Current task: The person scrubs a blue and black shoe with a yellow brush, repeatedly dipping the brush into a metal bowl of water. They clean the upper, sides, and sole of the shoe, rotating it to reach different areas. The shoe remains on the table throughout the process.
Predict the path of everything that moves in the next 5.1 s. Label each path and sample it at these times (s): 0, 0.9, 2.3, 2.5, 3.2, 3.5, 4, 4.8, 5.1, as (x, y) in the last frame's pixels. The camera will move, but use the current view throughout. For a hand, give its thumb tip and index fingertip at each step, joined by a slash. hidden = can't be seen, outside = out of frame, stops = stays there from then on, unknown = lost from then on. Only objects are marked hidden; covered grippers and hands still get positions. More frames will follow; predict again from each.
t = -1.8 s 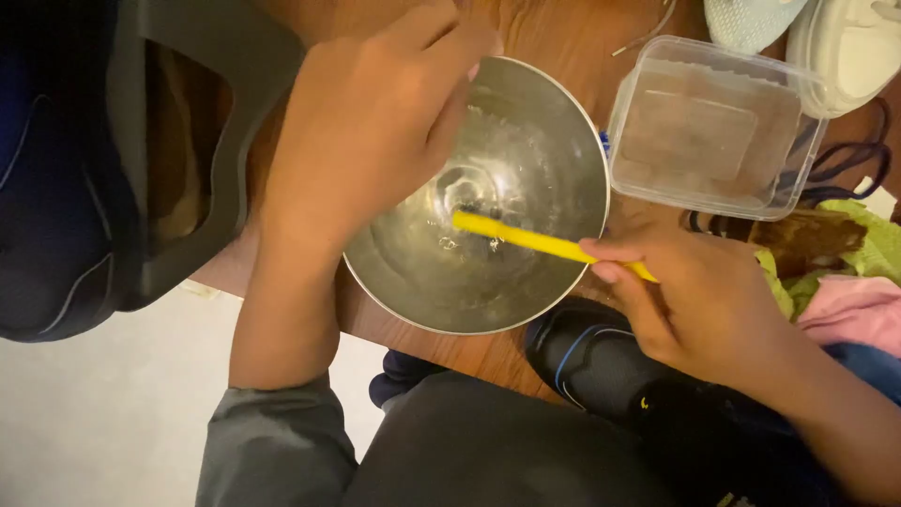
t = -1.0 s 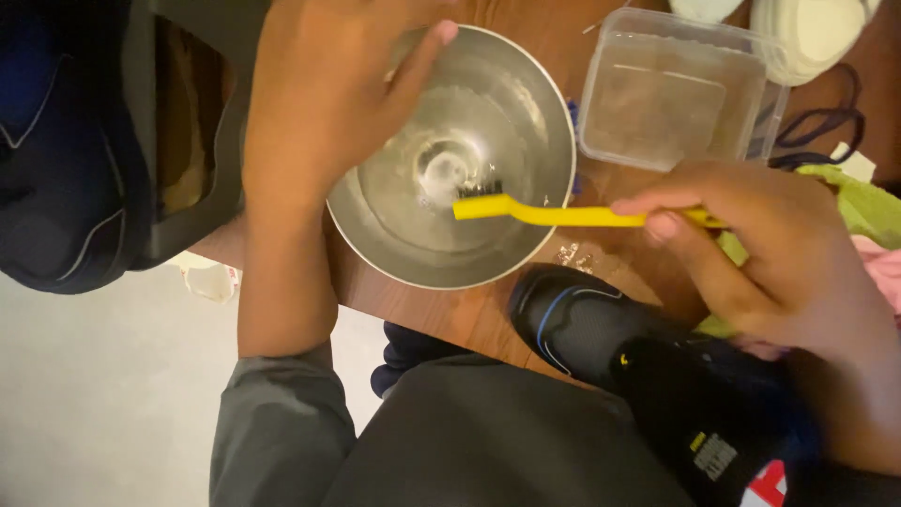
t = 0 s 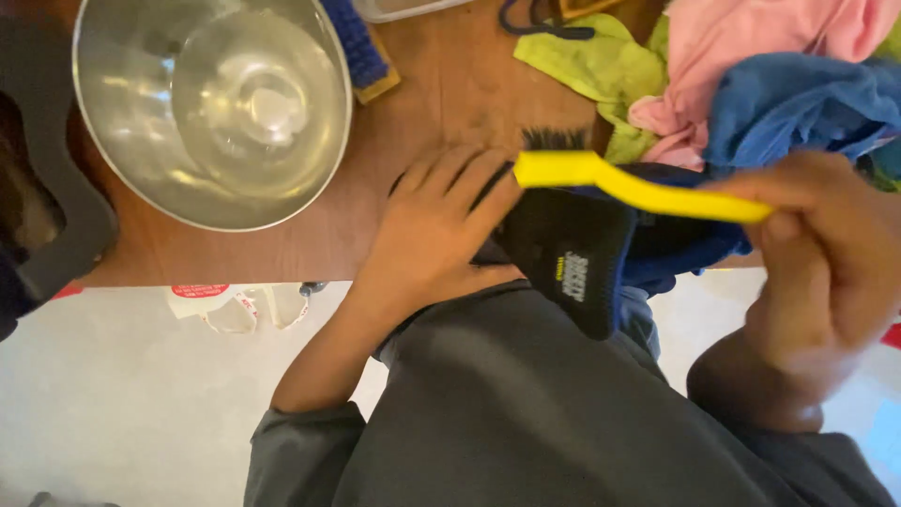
yellow brush: (648, 194) (552, 240) (710, 210) (657, 230) (651, 207) (605, 204) (590, 195) (603, 181) (592, 173)
blue and black shoe: (577, 225) (564, 229) (516, 153) (511, 142) (500, 166) (499, 153) (499, 151) stops
left hand: (523, 275)/(530, 171) (508, 292)/(457, 203) (537, 233)/(555, 189) (538, 183)/(509, 172) (509, 154)/(480, 148) (501, 140)/(466, 132) (508, 140)/(474, 131) (504, 134)/(471, 134) (502, 129)/(472, 134)
right hand: (780, 210)/(714, 192) (646, 265)/(617, 239) (830, 174)/(795, 173) (753, 174)/(731, 191) (750, 109)/(774, 173) (683, 125)/(685, 178) (689, 138)/(685, 179) (686, 111)/(693, 165) (678, 149)/(672, 166)

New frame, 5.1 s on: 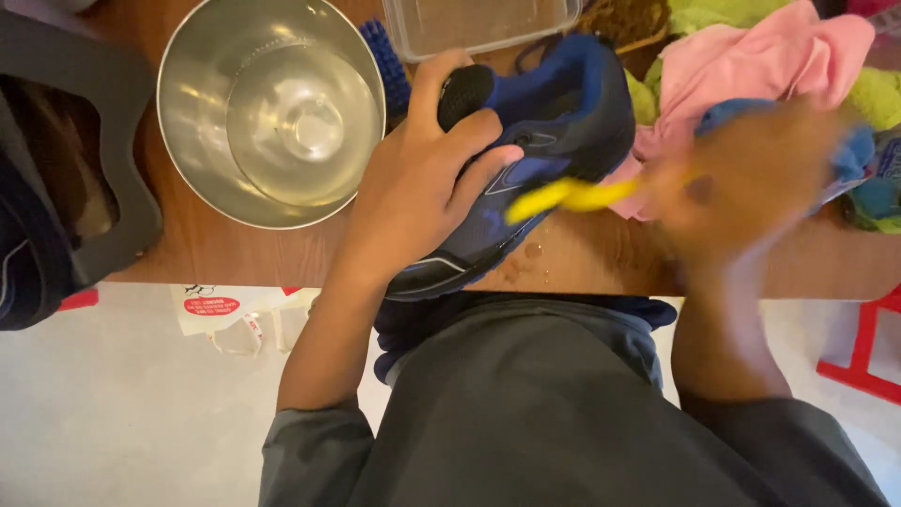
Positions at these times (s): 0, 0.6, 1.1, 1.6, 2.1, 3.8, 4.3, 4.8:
yellow brush: (591, 196) (613, 172) (536, 244) (554, 204) (623, 171) (568, 251) (595, 228) (598, 190)
blue and black shoe: (512, 166) (517, 172) (518, 182) (516, 176) (512, 181) (519, 181) (533, 175) (531, 182)
left hand: (511, 144)/(486, 149) (520, 162)/(488, 174) (511, 152)/(482, 178) (478, 183)/(498, 179) (476, 210)/(498, 192) (517, 171)/(498, 171) (547, 200)/(493, 191) (526, 172)/(501, 201)
right hand: (666, 175)/(663, 191) (607, 114)/(629, 107) (666, 139)/(677, 172) (597, 192)/(682, 121) (711, 89)/(780, 115) (707, 175)/(730, 189) (661, 189)/(676, 221) (650, 134)/(685, 171)

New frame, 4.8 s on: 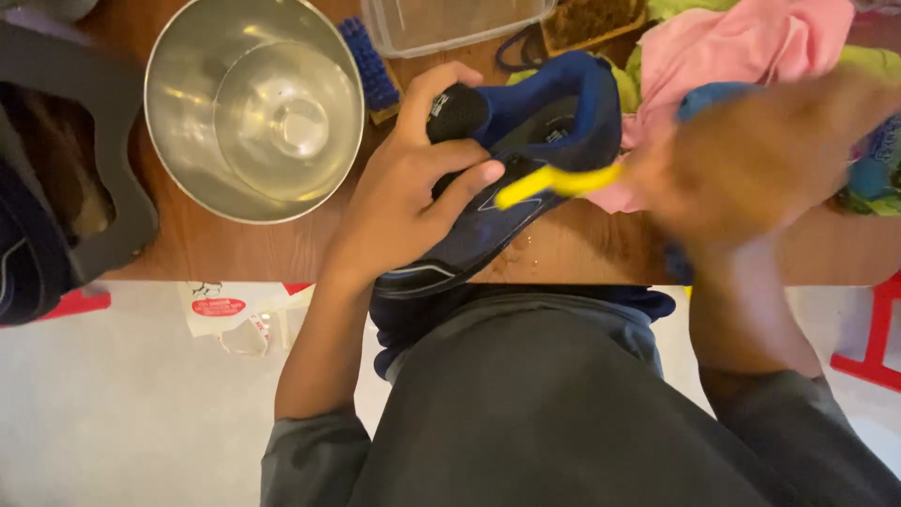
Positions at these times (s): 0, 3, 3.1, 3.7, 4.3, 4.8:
yellow brush: (577, 182) (557, 224) (561, 218) (553, 234) (649, 171) (333, 72)
blue and black shoe: (504, 172) (489, 174) (495, 174) (496, 180) (494, 201) (475, 225)
left hand: (496, 162)/(477, 192) (493, 175)/(463, 198) (492, 177)/(458, 200) (496, 189)/(463, 209) (503, 241)/(510, 230) (331, 257)/(324, 267)
right hand: (625, 124)/(663, 162) (719, 161)/(706, 217) (625, 168)/(633, 199) (599, 194)/(609, 231) (719, 203)/(683, 215) (384, 69)/(389, 50)

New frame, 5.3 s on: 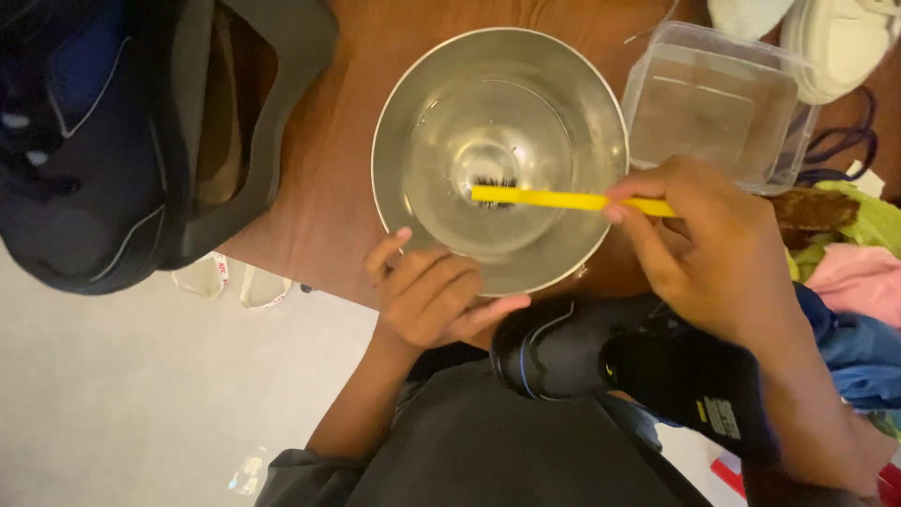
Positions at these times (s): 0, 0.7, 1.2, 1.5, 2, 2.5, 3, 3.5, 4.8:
yellow brush: (570, 201) (567, 212) (593, 211) (594, 203) (605, 225) (878, 307) (899, 423) (855, 339) (867, 339)
blue and black shoe: (641, 363) (641, 363) (641, 363) (641, 363) (641, 363) (641, 363) (704, 356) (718, 325) (724, 339)
left hand: (530, 297)/(472, 287) (533, 284)/(476, 288) (532, 285)/(473, 288) (531, 286)/(475, 286) (530, 321)/(481, 290) outside/(820, 458) (774, 407)/(759, 372) (834, 340)/(763, 316) (858, 336)/(745, 325)
right hand: (615, 214)/(613, 196) (621, 220)/(622, 216) (646, 212)/(640, 204) (659, 206)/(640, 197) (697, 218)/(664, 213) outside outside outside outside

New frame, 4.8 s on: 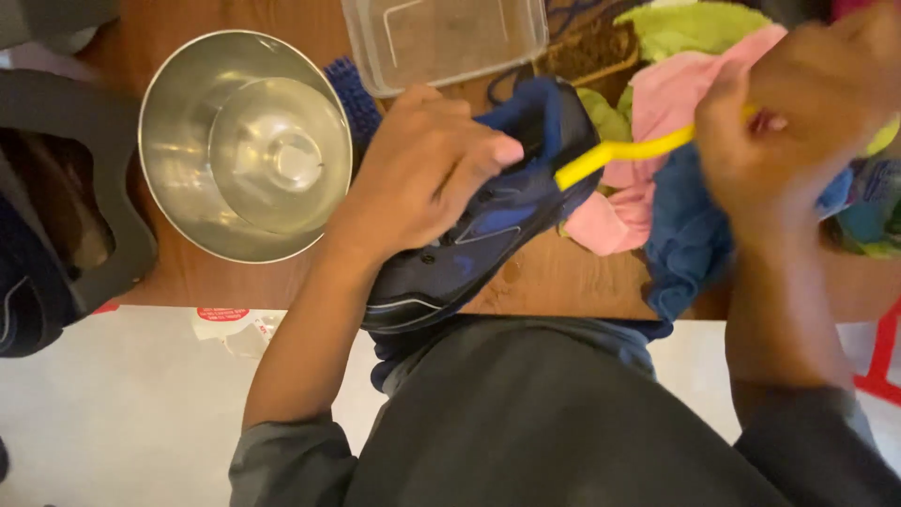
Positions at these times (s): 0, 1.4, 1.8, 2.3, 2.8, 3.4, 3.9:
yellow brush: (641, 149) (559, 223) (576, 223) (553, 236) (583, 215) (577, 223) (491, 302)
left hand: (514, 148)/(464, 185) (530, 221)/(469, 204) (537, 230)/(473, 209) (540, 195)/(480, 204) (533, 173)/(489, 198) (531, 175)/(486, 200) (521, 175)/(467, 202)
right hand: (737, 67)/(734, 142) (646, 132)/(635, 170) (673, 150)/(699, 205) (587, 230)/(633, 157) (704, 162)/(663, 172) (690, 143)/(672, 192) (546, 228)/(566, 249)

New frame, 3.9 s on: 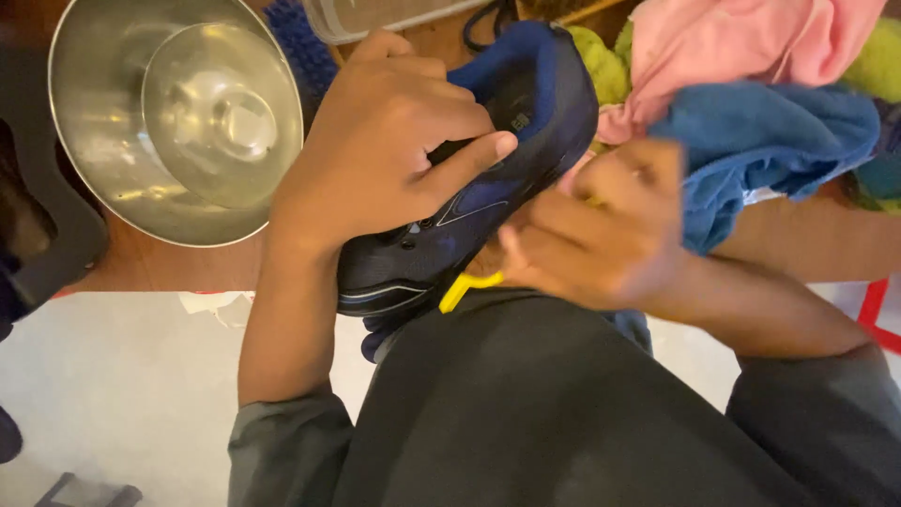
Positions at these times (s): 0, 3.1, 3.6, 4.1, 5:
yellow brush: (481, 280) (541, 221) (502, 247) (542, 211) (375, 60)
blue and black shoe: (476, 176) (480, 178) (476, 184) (477, 176) (443, 218)
left hand: (512, 135)/(450, 169) (534, 168)/(464, 194) (528, 169)/(460, 190) (528, 166)/(477, 184) (311, 278)/(310, 268)
right hand: (543, 195)/(565, 218) (619, 190)/(653, 146) (579, 151)/(625, 172) (640, 146)/(643, 176) (457, 124)/(474, 70)

